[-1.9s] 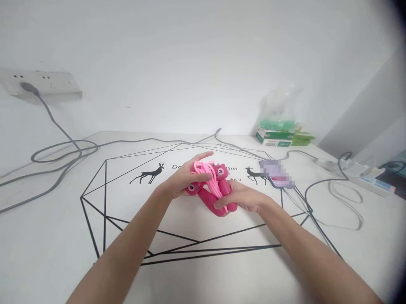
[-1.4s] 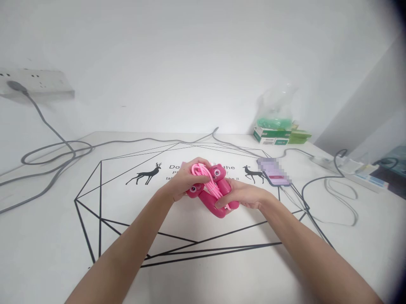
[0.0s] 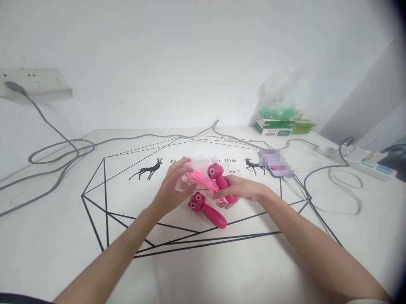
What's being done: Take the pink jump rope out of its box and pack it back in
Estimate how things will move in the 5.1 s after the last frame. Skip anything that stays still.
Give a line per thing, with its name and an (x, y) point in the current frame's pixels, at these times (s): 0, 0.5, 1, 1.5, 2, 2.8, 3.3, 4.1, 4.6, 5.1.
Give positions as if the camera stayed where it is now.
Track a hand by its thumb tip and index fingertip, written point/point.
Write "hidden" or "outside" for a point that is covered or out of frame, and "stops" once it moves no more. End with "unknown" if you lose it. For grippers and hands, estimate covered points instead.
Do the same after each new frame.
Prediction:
pink jump rope: (213, 187) (210, 191) (209, 180) (217, 167) (219, 168) (209, 167) (211, 163) (208, 166) (206, 163) (211, 162)
left hand: (196, 185)/(196, 172) (199, 206)/(206, 192) (192, 182)/(207, 179) (204, 168)/(210, 152) (212, 157)/(211, 143) (200, 158)/(197, 146) (201, 156)/(195, 144) (199, 160)/(200, 148) (197, 155)/(193, 146) (207, 158)/(199, 148)
right hand: (215, 199)/(215, 197) (214, 203)/(212, 200) (211, 197)/(205, 189) (214, 182)/(210, 170) (219, 183)/(213, 175) (214, 172)/(210, 175) (219, 157)/(214, 162) (217, 156)/(215, 170) (230, 151)/(221, 156) (230, 151)/(228, 151)

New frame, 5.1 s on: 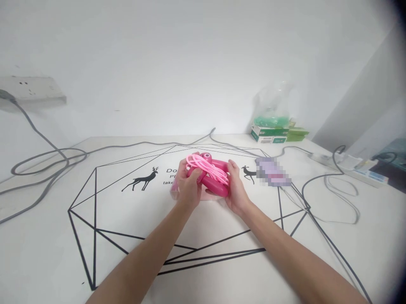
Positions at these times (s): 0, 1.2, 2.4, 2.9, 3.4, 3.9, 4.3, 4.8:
pink jump rope: (209, 173) (219, 172) (220, 171) (222, 173) (221, 173) (223, 174) (235, 171) (242, 174)
left hand: (204, 169)/(197, 159) (212, 166)/(208, 158) (209, 165)/(205, 157) (220, 171)/(208, 158) (213, 167)/(202, 159) (218, 168)/(207, 160) (219, 174)/(214, 162) (221, 190)/(223, 171)
right hand: (228, 162)/(226, 161) (237, 160)/(236, 160) unknown

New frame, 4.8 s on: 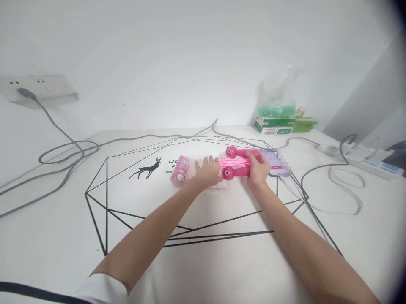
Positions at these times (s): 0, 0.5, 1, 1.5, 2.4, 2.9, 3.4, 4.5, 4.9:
pink jump rope: (239, 164) (243, 157) (236, 163) (225, 171) (219, 171) (214, 171) (208, 172) (204, 171) (205, 171)
left hand: (218, 178)/(221, 161) (217, 179)/(220, 157) (209, 173)/(212, 157) (214, 180)/(214, 158) (211, 181)/(216, 159) (211, 181)/(213, 156) (212, 179)/(213, 160) (212, 185)/(212, 166) (211, 186)/(211, 165)
right hand: (248, 152)/(253, 149) (256, 146)/(262, 143) (247, 152)/(253, 149) (236, 160)/(237, 158) (233, 158)/(227, 159) unknown

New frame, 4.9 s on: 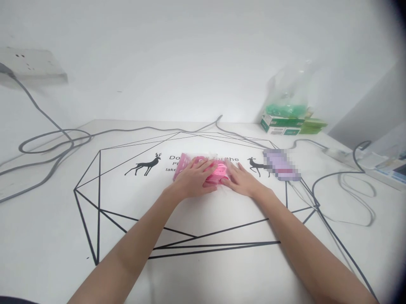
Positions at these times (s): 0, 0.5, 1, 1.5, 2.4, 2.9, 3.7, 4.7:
pink jump rope: (211, 171) (205, 171) (204, 170) (201, 169) (201, 170) (201, 169) (198, 170) (196, 168)
left hand: (217, 188)/(217, 165) (216, 187)/(217, 164) (215, 189)/(217, 163) (215, 188)/(217, 162) (215, 185)/(218, 165) (222, 190)/(219, 166) (219, 179)/(219, 165) (217, 178)/(219, 173)
right hand: (221, 181)/(222, 160) (214, 182)/(212, 168) (217, 182)/(213, 169) (216, 181)/(212, 168) (218, 178)/(211, 166) (219, 176)/(214, 164) (222, 178)/(216, 162) (222, 167)/(212, 150)

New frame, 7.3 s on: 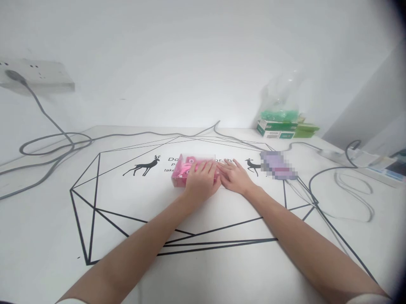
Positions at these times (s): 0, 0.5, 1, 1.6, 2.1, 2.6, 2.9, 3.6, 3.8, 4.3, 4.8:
pink jump rope: (197, 169) (195, 169) (200, 169) (196, 169) (199, 172) (206, 179) (205, 179) (206, 177) stops
clear plastic box with pink end: (196, 171) (195, 171) (197, 171) (195, 170) (199, 173) (206, 181) (205, 181) (205, 179) stops
left hand: (217, 175)/(217, 165) (217, 175)/(217, 165) (213, 182)/(214, 164) (192, 164)/(196, 159) (195, 169)/(196, 165) (202, 176)/(200, 168) (194, 199)/(196, 173) (204, 197)/(198, 176) (204, 194)/(200, 177) (201, 194)/(197, 175) (200, 193)/(197, 174)
right hand: (220, 175)/(215, 164) (220, 173)/(215, 161) (219, 162)/(219, 153) (209, 177)/(204, 160) (218, 174)/(209, 161) (222, 169)/(213, 167) (223, 170)/(214, 168) (211, 197)/(211, 178) (218, 193)/(215, 175) (219, 192)/(212, 176) (216, 192)/(211, 177)

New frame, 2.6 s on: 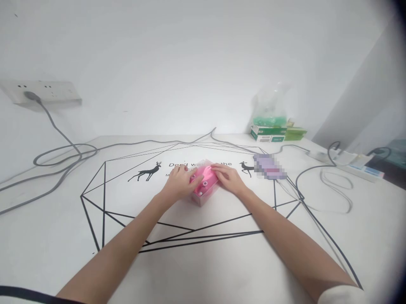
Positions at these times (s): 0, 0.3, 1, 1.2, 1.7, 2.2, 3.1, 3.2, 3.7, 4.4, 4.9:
left hand: (200, 178)/(198, 172) (193, 199)/(194, 176) (202, 197)/(196, 179) (202, 194)/(198, 179) (200, 195)/(195, 177) (199, 194)/(196, 177) (183, 187)/(185, 180) (182, 187)/(185, 181) (183, 187)/(185, 181) (183, 183)/(188, 174) (191, 192)/(196, 180)
right hand: (217, 172)/(209, 170) (218, 172)/(210, 171) (208, 196)/(207, 180) (214, 193)/(211, 177) (215, 191)/(209, 178) (213, 192)/(207, 179) (224, 187)/(223, 177) (224, 187)/(223, 178) (223, 187)/(223, 179) (226, 181)/(223, 172) (225, 187)/(211, 178)

